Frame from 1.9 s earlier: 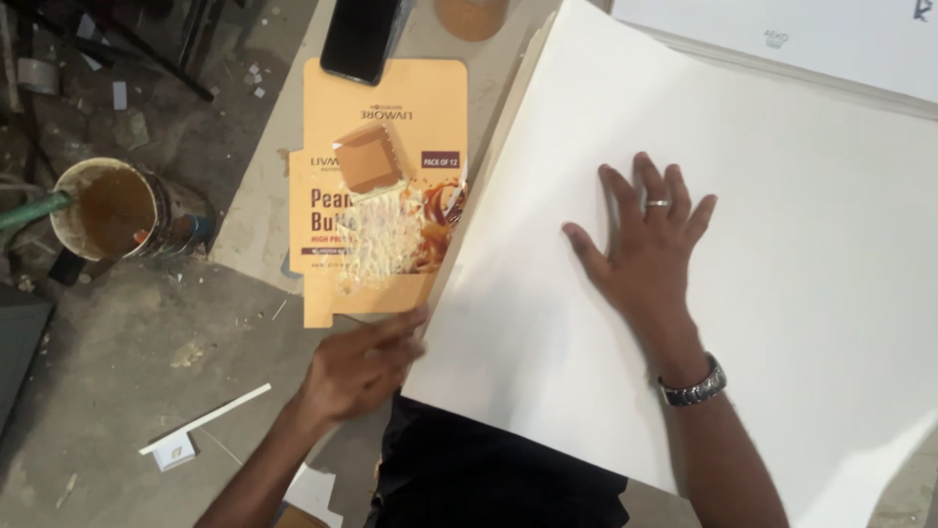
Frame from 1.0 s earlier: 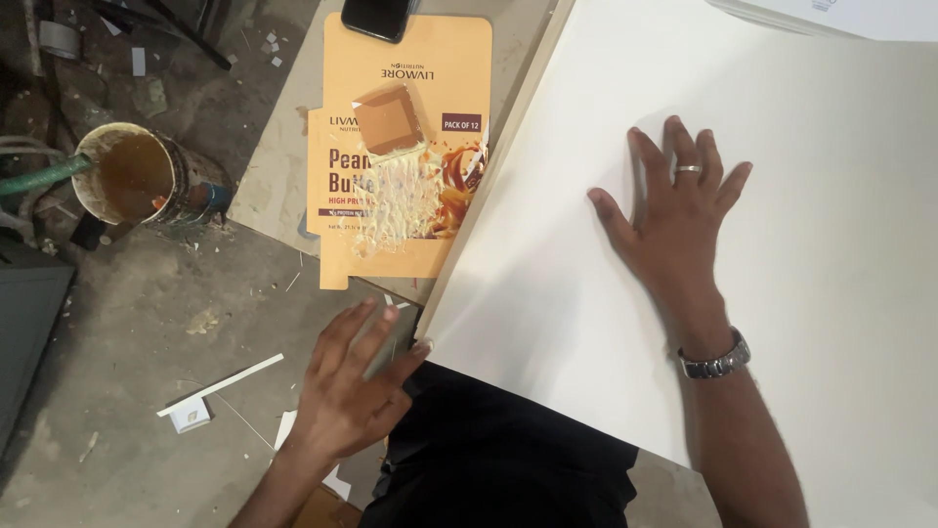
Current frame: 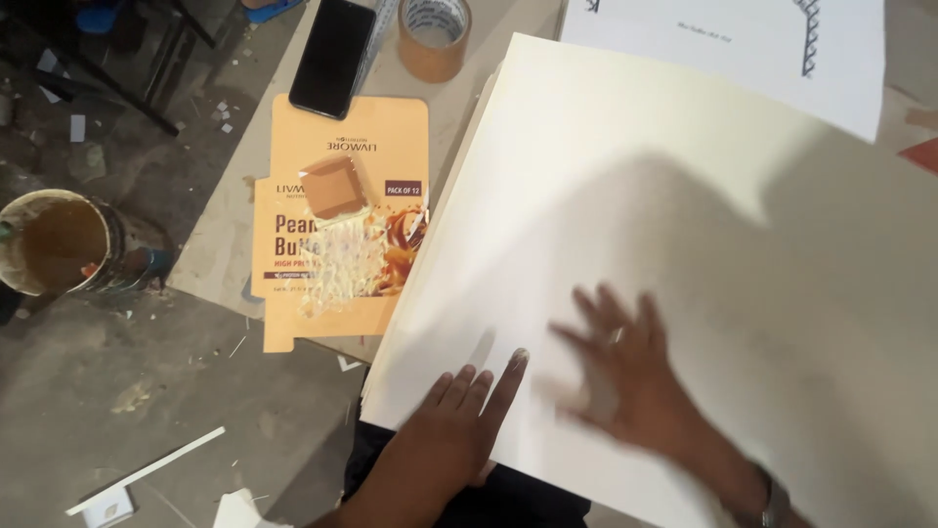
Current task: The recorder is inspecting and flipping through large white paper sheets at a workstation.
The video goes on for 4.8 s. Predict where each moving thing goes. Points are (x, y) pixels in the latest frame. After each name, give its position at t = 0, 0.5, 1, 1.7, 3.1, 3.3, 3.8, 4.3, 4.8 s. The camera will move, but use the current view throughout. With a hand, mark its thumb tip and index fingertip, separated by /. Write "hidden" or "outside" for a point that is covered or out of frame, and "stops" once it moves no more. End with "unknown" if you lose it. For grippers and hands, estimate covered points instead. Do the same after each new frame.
large white AMBER printed sheet: (674, 301) (696, 193) outside outside (751, 51) stops
left hand: (486, 458)/(515, 361) (539, 478)/(550, 449) (534, 378)/(535, 320) (532, 380)/(531, 323) (534, 365)/(525, 311) (379, 288)/(357, 243) (375, 247)/(357, 207) (361, 251)/(358, 235) (381, 199)/(405, 175)
right hand: (558, 414)/(557, 326) (639, 354)/(636, 318) (724, 91)/(738, 114) (693, 81)/(710, 109) (549, 247)/(565, 202) (549, 245)/(558, 205) (551, 244)/(560, 204) stops

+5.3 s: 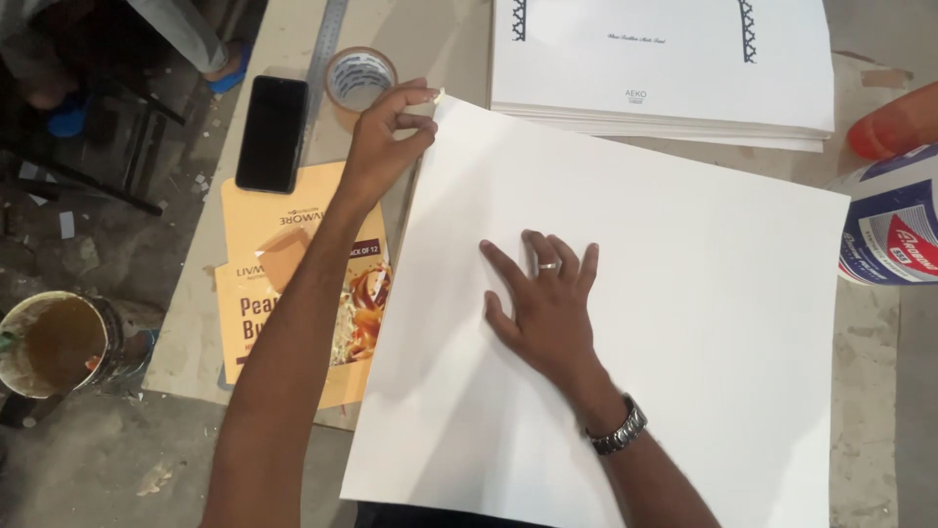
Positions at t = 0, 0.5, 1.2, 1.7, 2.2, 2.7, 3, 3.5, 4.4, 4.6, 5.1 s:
large white AMBER printed sheet: (608, 337) (615, 325) (615, 328) (612, 327) (608, 336) (580, 339) (588, 345) (574, 344) (613, 339) (613, 336) (611, 329)
left hand: (431, 134)/(436, 96) (438, 125)/(446, 102) (426, 123)/(441, 101) (411, 193)/(428, 173) (379, 350)/(389, 343) (338, 503)/(353, 506) (350, 480)/(356, 450) (345, 480)/(365, 442) (425, 152)/(444, 119) (420, 139)/(442, 114) (398, 262)/(412, 255)

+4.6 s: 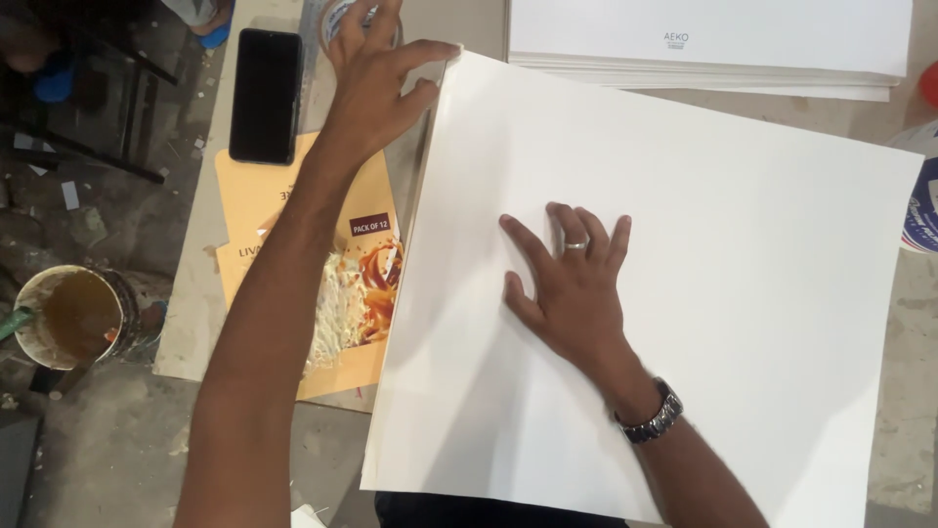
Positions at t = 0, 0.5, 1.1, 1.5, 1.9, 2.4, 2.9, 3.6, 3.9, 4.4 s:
large white AMBER printed sheet: (642, 308) (641, 300) (640, 308) (635, 312) (628, 321) (629, 326) (683, 251) (705, 14) outside outside
left hand: (426, 90)/(450, 59) (406, 231)/(421, 223) (363, 464)/(377, 453) (414, 496)/(394, 443) (459, 462)/(486, 412) (475, 501)/(493, 402) outside (554, 396)/(529, 336) (545, 392)/(518, 332) (528, 362)/(490, 306)
right hand: (508, 276)/(507, 223) (511, 274)/(510, 220) (515, 272)/(513, 218) (508, 275)/(514, 221) (534, 471)/(538, 380) outside/(540, 424) (633, 411)/(618, 346) (652, 35)/(643, 18) (623, 56)/(627, 27) (622, 53)/(633, 21)

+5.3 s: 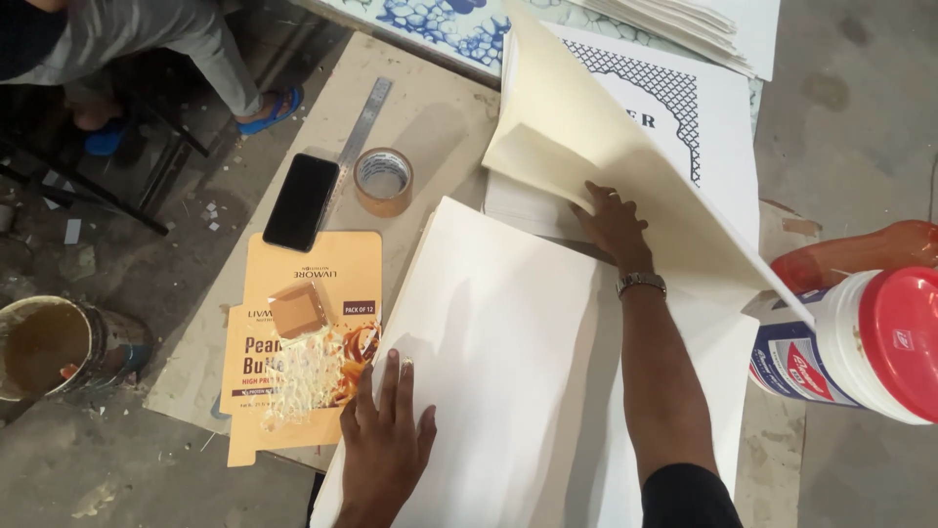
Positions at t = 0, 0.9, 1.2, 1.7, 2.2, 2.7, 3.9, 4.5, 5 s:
large white AMBER printed sheet: (623, 169) (631, 170) (627, 168) (614, 190) (614, 150) (642, 132) (635, 150) stops
large white paper sheet: (535, 396) (535, 396) (535, 396) (535, 396) (535, 396) (535, 396) (535, 396) (608, 396) (610, 407)
left hand: (428, 410)/(402, 367) (434, 407)/(409, 362) (434, 408)/(409, 363) (436, 406)/(414, 359) (435, 406)/(412, 359) (434, 406)/(412, 359) (441, 401)/(411, 353) (451, 387)/(420, 334) (469, 360)/(441, 294)
right hand: (571, 208)/(589, 188) (568, 223)/(568, 208) (568, 221)/(567, 208) (568, 224)/(578, 199) (550, 215)/(582, 183) (550, 221)/(579, 193) (499, 342)/(499, 328) (479, 378)/(483, 344) (482, 382)/(492, 344)

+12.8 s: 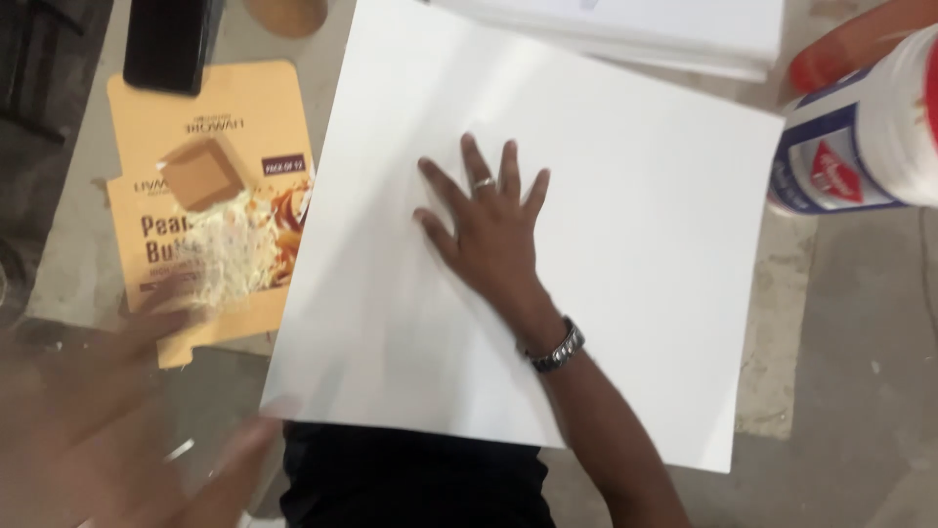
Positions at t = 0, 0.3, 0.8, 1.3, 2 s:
large white paper sheet: (528, 242) (525, 249) (525, 255) (533, 267) (514, 250)
right hand: (418, 217)/(425, 166) (420, 212)/(438, 153) (494, 71)/(524, 39) (462, 94)/(471, 41) (387, 189)/(391, 133)

